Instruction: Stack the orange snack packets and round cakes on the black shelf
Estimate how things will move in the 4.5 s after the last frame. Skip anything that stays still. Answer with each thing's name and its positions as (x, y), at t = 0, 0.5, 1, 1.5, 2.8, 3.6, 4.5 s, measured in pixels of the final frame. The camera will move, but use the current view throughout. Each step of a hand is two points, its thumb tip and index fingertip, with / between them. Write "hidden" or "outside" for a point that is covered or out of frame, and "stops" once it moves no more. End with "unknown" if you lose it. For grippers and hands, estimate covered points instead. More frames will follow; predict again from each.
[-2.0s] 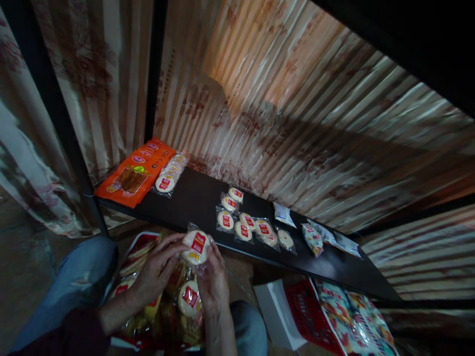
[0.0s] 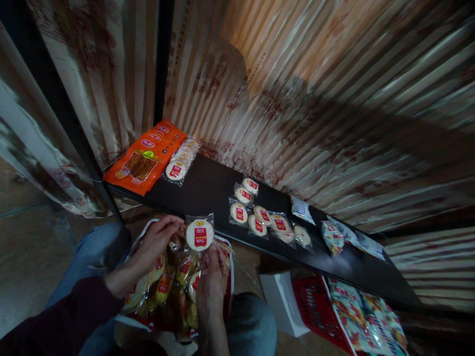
round white cake in clear wrapper with red label: (200, 234) (202, 237) (196, 235) (190, 233) (177, 183) (174, 171) (173, 172)
left hand: (182, 223)/(183, 223) (192, 238)/(195, 232) (191, 237)/(193, 232) (181, 225)/(193, 225) (166, 189)/(171, 185) (166, 189)/(170, 175) (166, 196)/(172, 179)
right hand: (213, 247)/(213, 242) (207, 254)/(208, 246) (184, 263)/(193, 247) (194, 259)/(199, 242) (185, 189)/(190, 185) (179, 181)/(185, 175) (180, 181)/(188, 175)

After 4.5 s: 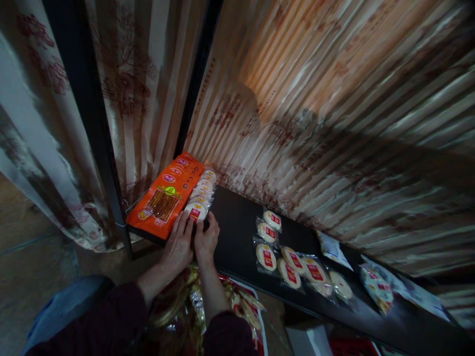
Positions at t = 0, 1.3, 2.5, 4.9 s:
round white cake in clear wrapper with red label: hidden hidden (189, 288) (265, 329)
left hand: (188, 240)/(193, 220) (195, 283)/(203, 283) (177, 286)/(181, 281) outside/(258, 327)
right hand: (203, 222)/(209, 213) (221, 298)/(218, 282) (205, 312)/(200, 296) unknown

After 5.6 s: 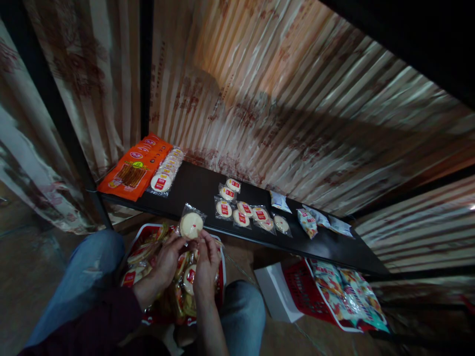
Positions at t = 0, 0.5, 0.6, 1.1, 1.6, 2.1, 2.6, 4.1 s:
round white cake in clear wrapper with red label: (191, 225) (191, 222) (190, 222) (176, 213) (163, 195) (159, 183) stops
left hand: (190, 237)/(194, 233) (183, 242)/(188, 224) (180, 243)/(186, 223) (164, 231)/(172, 215) (152, 212)/(157, 198) (149, 202)/(154, 189) (150, 203)/(154, 188) (151, 206)/(160, 190)
right hand: (203, 239)/(201, 233) (191, 234)/(192, 227) (189, 233)/(191, 226) (182, 220)/(183, 218) (168, 202)/(172, 196) (165, 192)/(167, 185) stops

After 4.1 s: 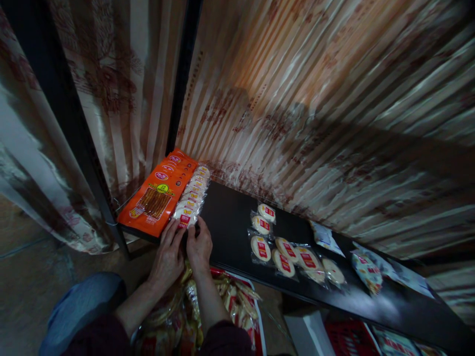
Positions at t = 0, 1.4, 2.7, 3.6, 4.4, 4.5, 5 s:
round white cake in clear wrapper with red label: hidden hidden outside (232, 355) (216, 311) (215, 308) (222, 291)
left hand: (175, 247)/(187, 228) (177, 320)/(184, 296) outside outside (212, 300)/(204, 281) (210, 297)/(201, 285) (214, 297)/(204, 275)
right hand: (194, 227)/(197, 217) (198, 310)/(194, 297) outside/(239, 348) outside/(242, 328) (249, 311)/(239, 295) (243, 315)/(238, 296) (241, 299)/(237, 281)

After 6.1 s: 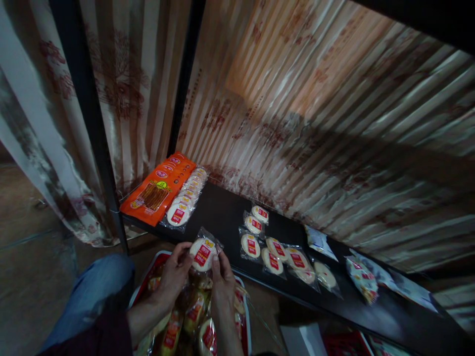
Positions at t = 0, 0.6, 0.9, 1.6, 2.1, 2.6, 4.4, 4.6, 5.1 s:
round white cake in clear wrapper with red label: (203, 254) (204, 246) (209, 242) (219, 225) (219, 214) (220, 204) (214, 181) stops
left hand: (197, 253)/(194, 247) (198, 246)/(195, 240) (203, 241)/(201, 236) (211, 226)/(211, 220) (209, 221)/(211, 211) (213, 210)/(212, 201) (218, 186)/(219, 185) stops
right hand: (216, 255)/(216, 247) (214, 248)/(215, 241) (218, 244)/(219, 238) (227, 226)/(227, 224) (225, 219)/(227, 214) (224, 210)/(227, 205) unknown

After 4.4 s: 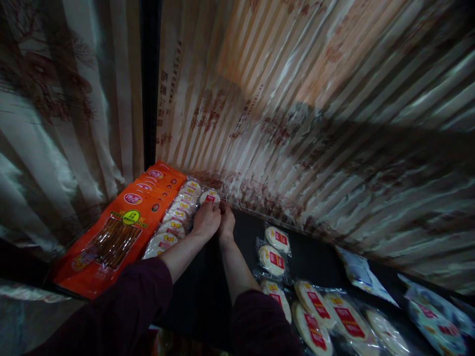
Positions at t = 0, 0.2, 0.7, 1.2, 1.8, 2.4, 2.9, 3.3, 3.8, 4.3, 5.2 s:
round white cake in clear wrapper with red label: (278, 238) (278, 238) (278, 238) (278, 238) (278, 238) (269, 230) (241, 229) (235, 237) (239, 250) (232, 299) outside
left hand: (215, 208)/(216, 205) (216, 208)/(216, 206) (214, 209)/(213, 205) (222, 222)/(221, 217) (254, 246)/(254, 242) (247, 248)/(246, 242) (236, 246)/(231, 233) (229, 250)/(228, 244) unknown

